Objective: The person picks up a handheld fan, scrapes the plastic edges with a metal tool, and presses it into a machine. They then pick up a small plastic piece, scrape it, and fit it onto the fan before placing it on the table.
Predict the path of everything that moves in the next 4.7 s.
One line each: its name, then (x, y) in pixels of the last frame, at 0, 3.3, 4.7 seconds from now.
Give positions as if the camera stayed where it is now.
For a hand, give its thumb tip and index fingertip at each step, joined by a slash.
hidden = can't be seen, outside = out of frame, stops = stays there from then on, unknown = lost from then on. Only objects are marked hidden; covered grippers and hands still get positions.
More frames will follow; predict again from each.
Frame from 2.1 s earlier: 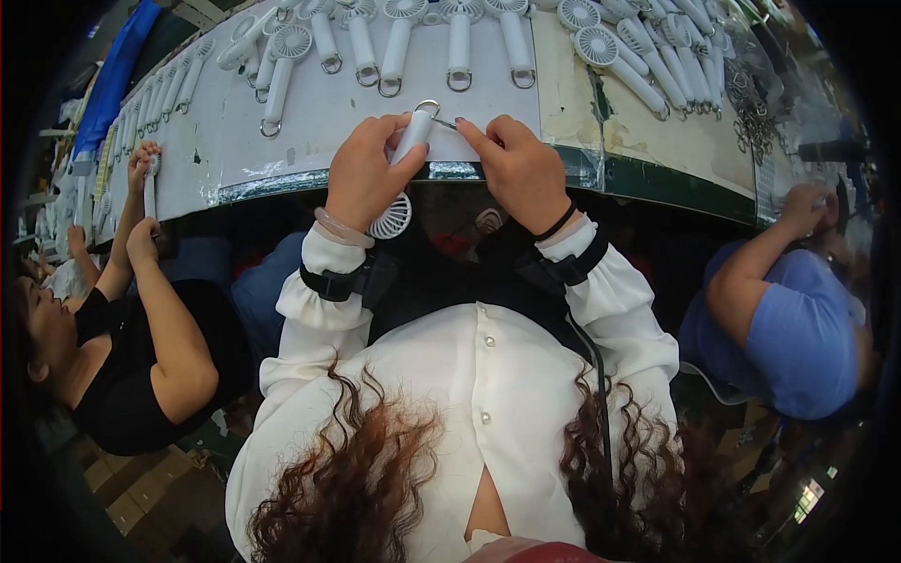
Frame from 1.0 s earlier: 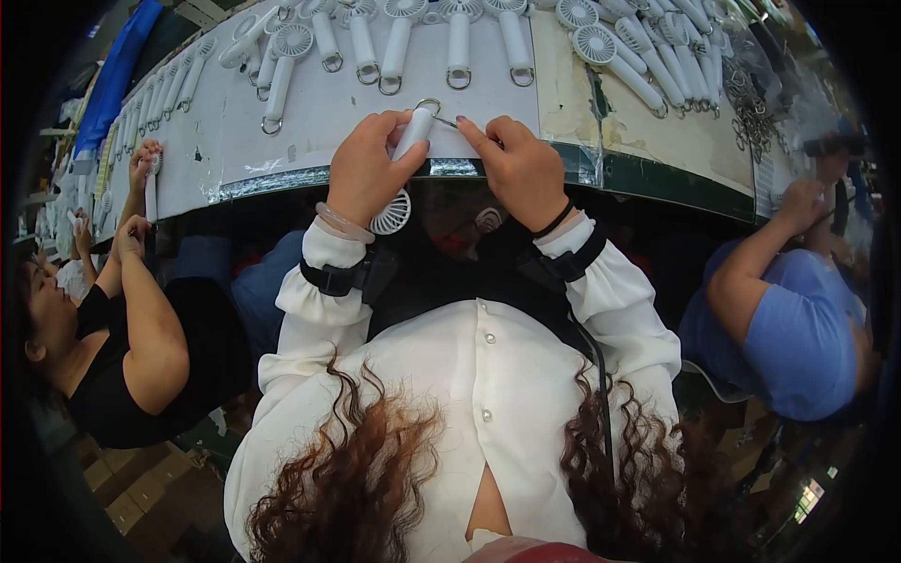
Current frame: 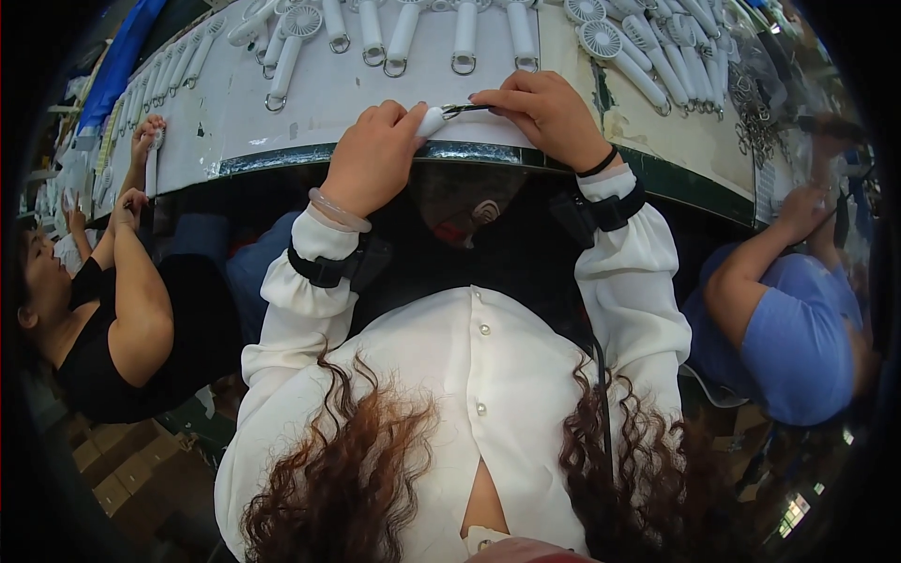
white handheld fan with metal ring: (410, 141) (414, 143) (419, 170)
metal scraping blade: (479, 107) (476, 108) (499, 86)
left hand: (415, 138)/(423, 109) (417, 145)/(425, 115) (440, 143)/(457, 126)
right hand: (506, 106)/(477, 94) (502, 104)/(472, 100) (464, 113)/(460, 104)

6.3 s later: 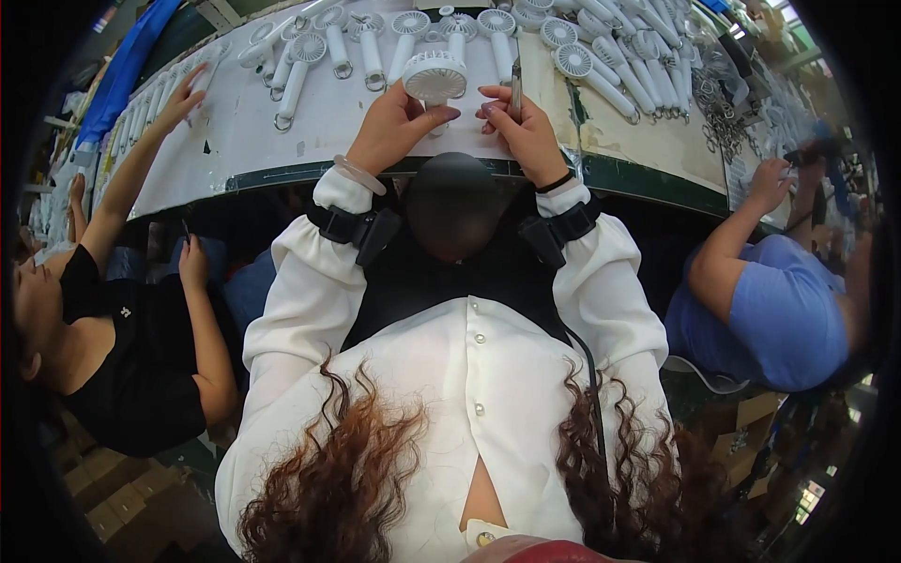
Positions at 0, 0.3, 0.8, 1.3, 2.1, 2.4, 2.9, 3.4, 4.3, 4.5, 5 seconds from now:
white handheld fan with metal ring: (435, 91) (435, 99) (440, 88) (442, 92) (423, 144) (447, 167) (457, 155) (437, 147) (409, 143) (396, 149) (386, 152)
metal scraping blade: (517, 94) (517, 95) (518, 93) (522, 93) (511, 84) (516, 83) (528, 83) (506, 93) (487, 158) (485, 144) (474, 148)
left hand: (451, 115)/(438, 88) (449, 125)/(439, 104) (456, 111)/(441, 102) (455, 121)/(440, 105) (456, 134)/(463, 105) (456, 155)/(475, 127) (464, 159)/(467, 123) (447, 158)/(444, 125) (416, 149)/(403, 124) (410, 142)/(398, 121) (403, 142)/(389, 126)
right hand: (487, 108)/(479, 92) (489, 110)/(480, 93) (487, 109)/(480, 92) (490, 110)/(482, 92) (486, 99)/(472, 93) (480, 87)/(465, 83) (498, 89)/(482, 76) (485, 106)/(470, 98) (489, 167)/(478, 164) (493, 156)/(483, 148) (481, 169)/(472, 165)

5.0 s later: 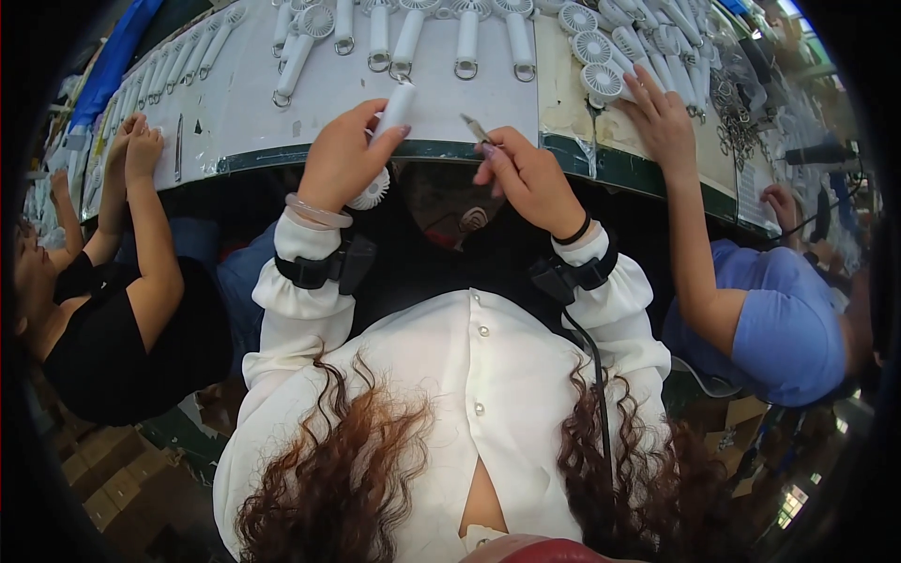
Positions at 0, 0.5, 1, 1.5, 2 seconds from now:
white handheld fan with metal ring: (386, 138) (409, 146) (419, 144) (419, 145) hidden
metal scraping blade: (483, 138) (470, 114) (460, 124) stops
left hand: (405, 129)/(390, 109) (422, 156)/(412, 125) (417, 168)/(420, 123) (417, 168)/(418, 123) unknown
right hand: (489, 161)/(479, 156) (488, 127)/(472, 104) (485, 143)/(468, 119) stops

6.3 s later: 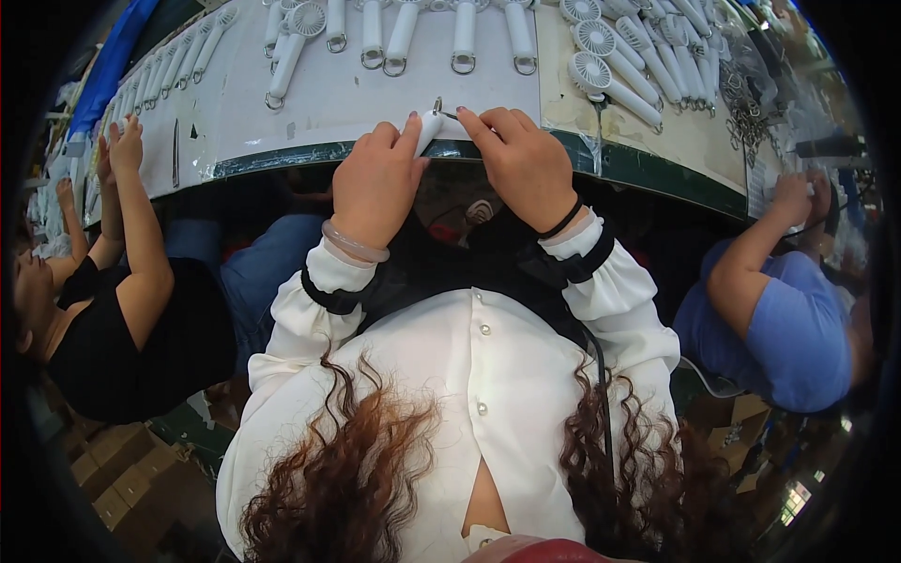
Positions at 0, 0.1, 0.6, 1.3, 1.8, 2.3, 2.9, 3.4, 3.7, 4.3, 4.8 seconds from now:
white handheld fan with metal ring: (421, 142) (421, 142) (421, 143) (422, 143) (421, 141) (421, 143) (409, 148) (428, 147) (412, 85) (444, 48) (449, 62)
metal scraping blade: (456, 118) (456, 118) (454, 121) (453, 122) (460, 116) (453, 122) (494, 94) (498, 78) (478, 73) (541, 67) (524, 72)
right hand: (490, 142)/(464, 115) (490, 142)/(465, 115) (485, 144)/(462, 115) (484, 143)/(460, 117) (492, 143)/(466, 115) (482, 142)/(462, 117) (499, 106)/(490, 83) (476, 86)/(463, 79) (459, 91)/(451, 85) (526, 77)/(518, 65) (523, 80)/(517, 63)

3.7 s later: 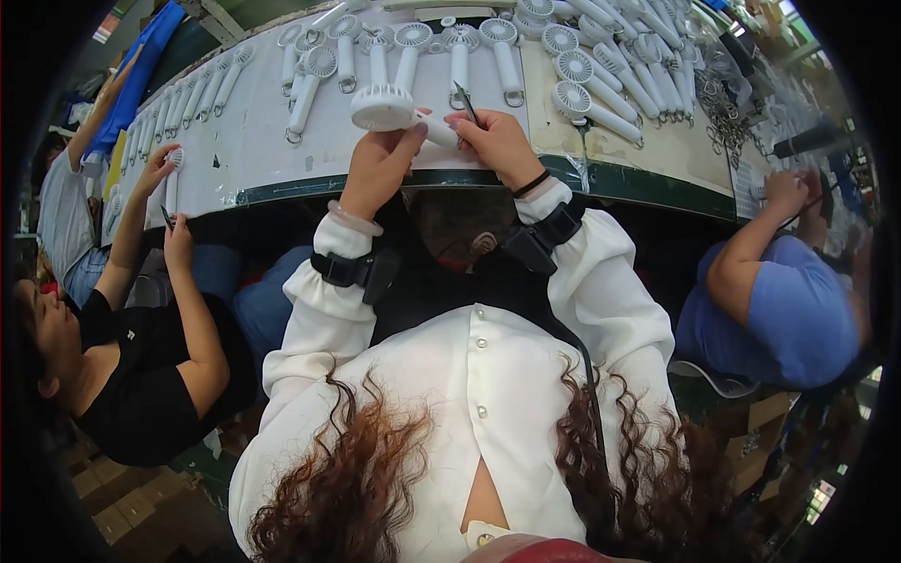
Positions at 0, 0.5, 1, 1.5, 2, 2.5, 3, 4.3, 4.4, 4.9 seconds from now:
white handheld fan with metal ring: (411, 121) (438, 87) (442, 99) (443, 106) (442, 113) (435, 81) (442, 96) (442, 107) (442, 107) (424, 112)
metal scraping blade: (469, 108) (524, 98) (510, 104) (505, 106) stops
left hand: (419, 133)/(425, 115) (451, 99)/(433, 104) (459, 114)/(435, 118) (464, 130)/(426, 128) (467, 137)/(432, 130) (457, 111)/(423, 117) (463, 123)/(427, 126) (464, 146)/(417, 144) (464, 146)/(416, 145) (458, 140)/(440, 120)
right hand: (453, 125)/(446, 121) (511, 108)/(504, 99) (509, 112)/(503, 97) (504, 119)/(502, 97) stops

